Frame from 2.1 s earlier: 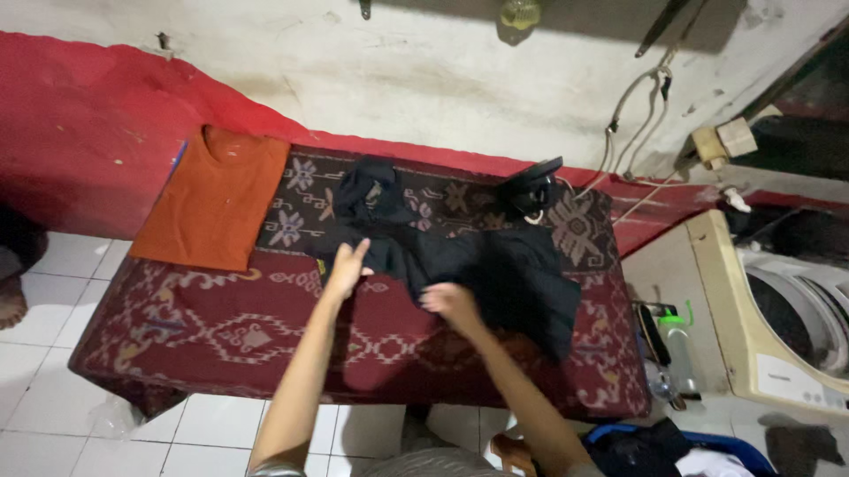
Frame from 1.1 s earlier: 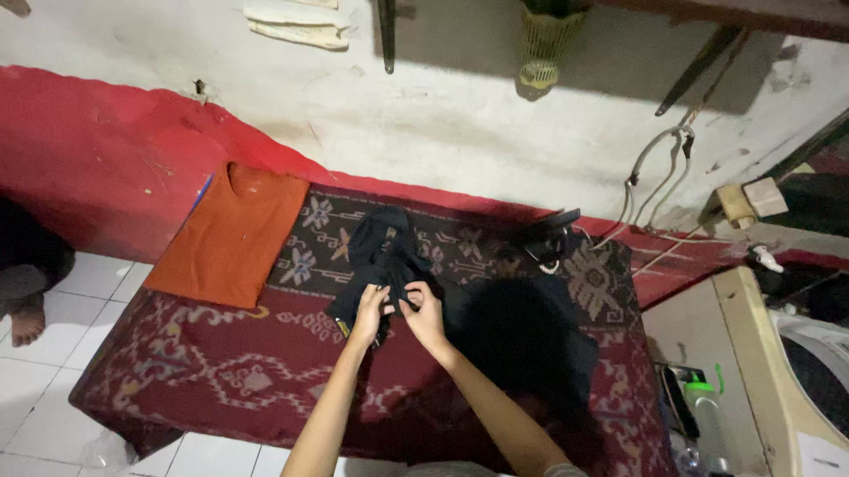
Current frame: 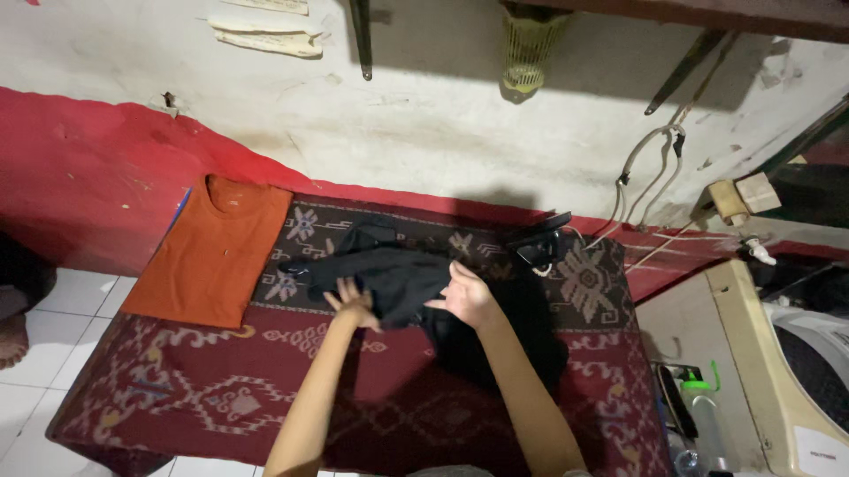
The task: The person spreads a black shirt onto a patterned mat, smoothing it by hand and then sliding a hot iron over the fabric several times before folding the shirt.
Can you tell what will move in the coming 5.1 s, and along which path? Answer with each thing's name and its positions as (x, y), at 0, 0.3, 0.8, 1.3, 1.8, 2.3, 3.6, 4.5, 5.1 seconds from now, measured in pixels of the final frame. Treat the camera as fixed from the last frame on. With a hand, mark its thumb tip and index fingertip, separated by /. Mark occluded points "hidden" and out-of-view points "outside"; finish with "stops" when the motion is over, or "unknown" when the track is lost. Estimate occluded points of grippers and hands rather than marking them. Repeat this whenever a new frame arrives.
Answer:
black long-sleeved shirt: (440, 291) (434, 293) (431, 313) (429, 335) (429, 363) (415, 377) (411, 375) (429, 352) (434, 344)
left hand: (378, 333)/(365, 290) (406, 312)/(403, 293) (313, 312)/(313, 299) (336, 400)/(304, 372) (310, 451)/(313, 451) (328, 397)/(305, 397) (305, 321)/(278, 304) (324, 243)/(313, 245) (356, 230)/(364, 219)
right hand: (456, 269)/(442, 268) (456, 267)/(437, 265) (497, 388)/(502, 357) (539, 393)/(542, 385) (590, 392)/(590, 389) (556, 394)/(563, 392) (513, 317)/(522, 301) (563, 289)/(574, 277) (561, 269)/(556, 261)

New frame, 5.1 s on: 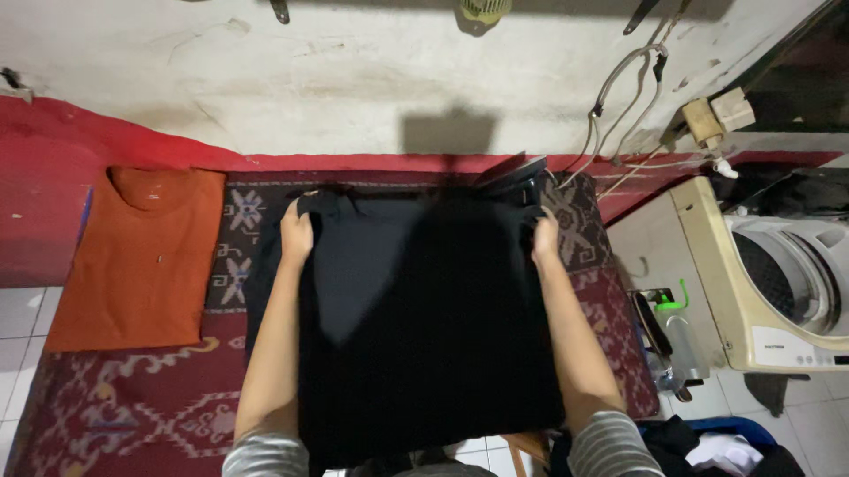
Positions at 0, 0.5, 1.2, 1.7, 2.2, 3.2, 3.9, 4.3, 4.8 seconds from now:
black long-sleeved shirt: (418, 318) (408, 322) (402, 328) (404, 328) (410, 322) (412, 316) stops
left hand: (303, 211)/(309, 196) (381, 269)/(346, 255) (283, 294)/(234, 291) (291, 292)/(238, 287) (283, 277)/(236, 264) (271, 231)/(233, 230) (322, 323)/(299, 297) (320, 322)/(298, 298) (288, 315)/(276, 304)
right hand: (537, 212)/(529, 204) (446, 275)/(455, 254) (531, 259)/(564, 258) (524, 253)/(536, 246) (528, 242)/(543, 238) (565, 220)/(573, 216) (550, 278)/(571, 265) (547, 279)/(549, 279) (552, 284)/(561, 280)

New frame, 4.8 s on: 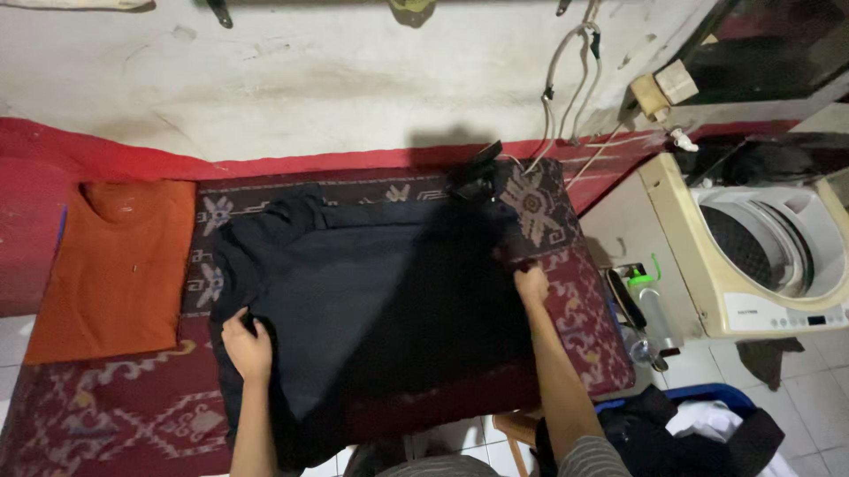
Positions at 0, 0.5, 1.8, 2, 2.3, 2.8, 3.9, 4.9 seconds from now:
black long-sleeved shirt: (378, 305) (373, 305) (360, 293) (367, 287) (365, 292) (374, 285) (375, 299) (380, 302)
left hand: (257, 319)/(244, 309) (248, 313)/(221, 308) (499, 233)/(500, 229) (507, 216)/(504, 211) (511, 231)/(511, 234) (488, 257)/(495, 246) (235, 373)/(218, 388) (432, 374)/(427, 340)
right hand: (517, 266)/(526, 262) (503, 266)/(504, 262) (522, 245)/(526, 251) (521, 240)/(527, 246) (521, 237)/(525, 243) (531, 236)/(527, 240) (555, 312)/(556, 326) (512, 302)/(522, 295)

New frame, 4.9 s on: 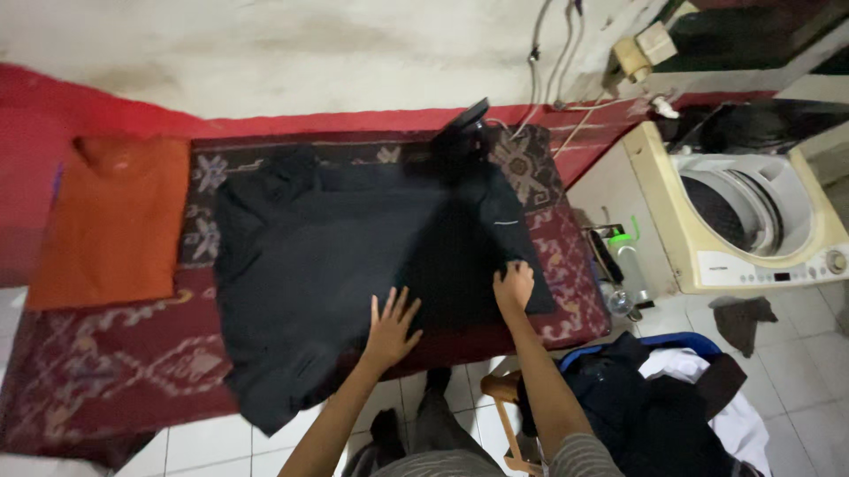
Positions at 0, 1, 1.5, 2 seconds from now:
black long-sleeved shirt: (371, 265) (360, 246) (368, 234) (377, 260)
left hand: (420, 332)/(416, 300) (501, 187)/(494, 187) (516, 175)/(510, 174) (418, 254)/(412, 228)
right hand: (498, 267)/(508, 260) (534, 273)/(538, 276) (539, 294)/(554, 292) (488, 254)/(489, 237)

